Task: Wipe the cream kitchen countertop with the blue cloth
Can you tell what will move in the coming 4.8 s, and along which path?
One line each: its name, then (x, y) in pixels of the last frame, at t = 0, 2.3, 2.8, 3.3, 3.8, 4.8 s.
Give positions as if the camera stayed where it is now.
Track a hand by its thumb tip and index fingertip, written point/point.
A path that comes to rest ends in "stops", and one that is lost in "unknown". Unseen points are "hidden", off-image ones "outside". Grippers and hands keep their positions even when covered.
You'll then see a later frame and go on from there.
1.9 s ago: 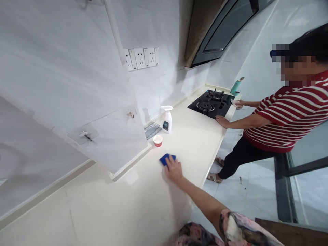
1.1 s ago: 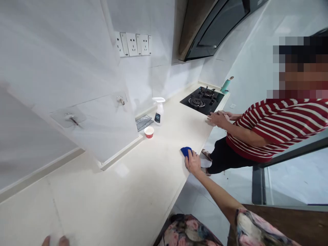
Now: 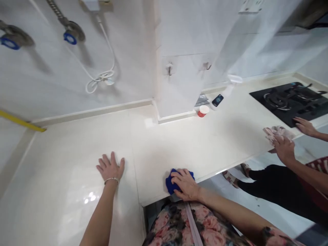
blue cloth: (177, 182) (205, 143) (195, 137) (189, 134) (189, 120) (176, 115)
right hand: (176, 191)/(171, 184) (204, 147)/(205, 141) (192, 142)/(195, 135) (187, 139)/(189, 131) (184, 123)/(188, 116) (175, 122)/(175, 113)

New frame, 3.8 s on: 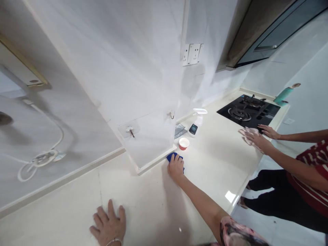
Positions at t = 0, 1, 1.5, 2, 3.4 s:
blue cloth: (174, 159) (159, 159) (137, 206) (160, 220) (167, 218)
left hand: (118, 208)/(109, 203) (117, 209)/(108, 204) (116, 210)/(107, 205) (139, 231)/(140, 219) (158, 233)/(151, 218)
right hand: (170, 165)/(173, 155) (160, 167)/(158, 157) (136, 222)/(129, 208) (167, 226)/(162, 208) (171, 207)/(167, 201)

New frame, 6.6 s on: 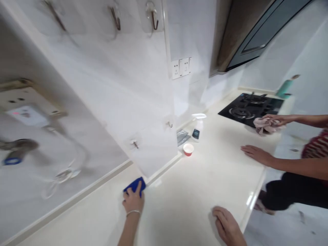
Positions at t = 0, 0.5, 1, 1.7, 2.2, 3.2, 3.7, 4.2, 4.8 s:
blue cloth: (135, 187) (172, 241) (135, 242) (133, 191) (130, 171) (138, 173) (134, 162) (137, 183) (143, 229)
left hand: (141, 190)/(140, 182) outside/(178, 230) outside/(141, 233) (141, 189)/(138, 182) (136, 169)/(134, 164) (136, 177)/(135, 169) (138, 167)/(134, 163) unknown

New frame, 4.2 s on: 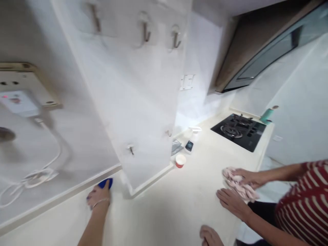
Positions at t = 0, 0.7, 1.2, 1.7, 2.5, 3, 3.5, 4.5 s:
blue cloth: (122, 195) outside (122, 240) (117, 193) (114, 203) outside outside outside
right hand: (219, 233)/(211, 218) outside/(201, 241) (208, 245)/(202, 235) (223, 221)/(217, 208) outside/(204, 244) (209, 245)/(204, 242) (209, 243)/(204, 242) outside/(205, 245)

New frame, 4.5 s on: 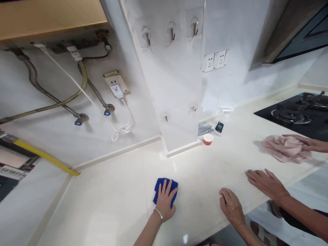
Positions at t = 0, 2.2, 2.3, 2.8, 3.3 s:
blue cloth: (166, 191) (155, 148) (155, 150) (176, 188) (110, 223)
left hand: (167, 207)/(176, 188) (161, 145)/(161, 143) (161, 147)/(161, 145) (184, 191)/(186, 184) (116, 214)/(114, 210)

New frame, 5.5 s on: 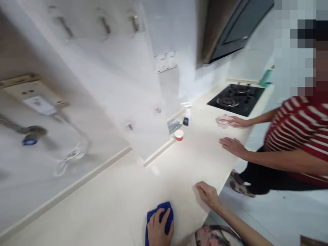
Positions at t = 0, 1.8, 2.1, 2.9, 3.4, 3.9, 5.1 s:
blue cloth: (159, 220) (134, 179) (150, 184) (118, 213) (179, 207) (186, 176) (185, 151)
left hand: (165, 224)/(168, 210) (140, 174)/(140, 168) (157, 181)/(158, 174) (128, 202)/(124, 198) (190, 212)/(191, 200) (180, 183)/(179, 172) unknown
right hand: (198, 190)/(196, 190) (198, 191)/(194, 190) (198, 188)/(194, 189) (200, 188)/(196, 188) (204, 186)/(199, 185) (206, 181)/(201, 176) (177, 151)/(179, 145)

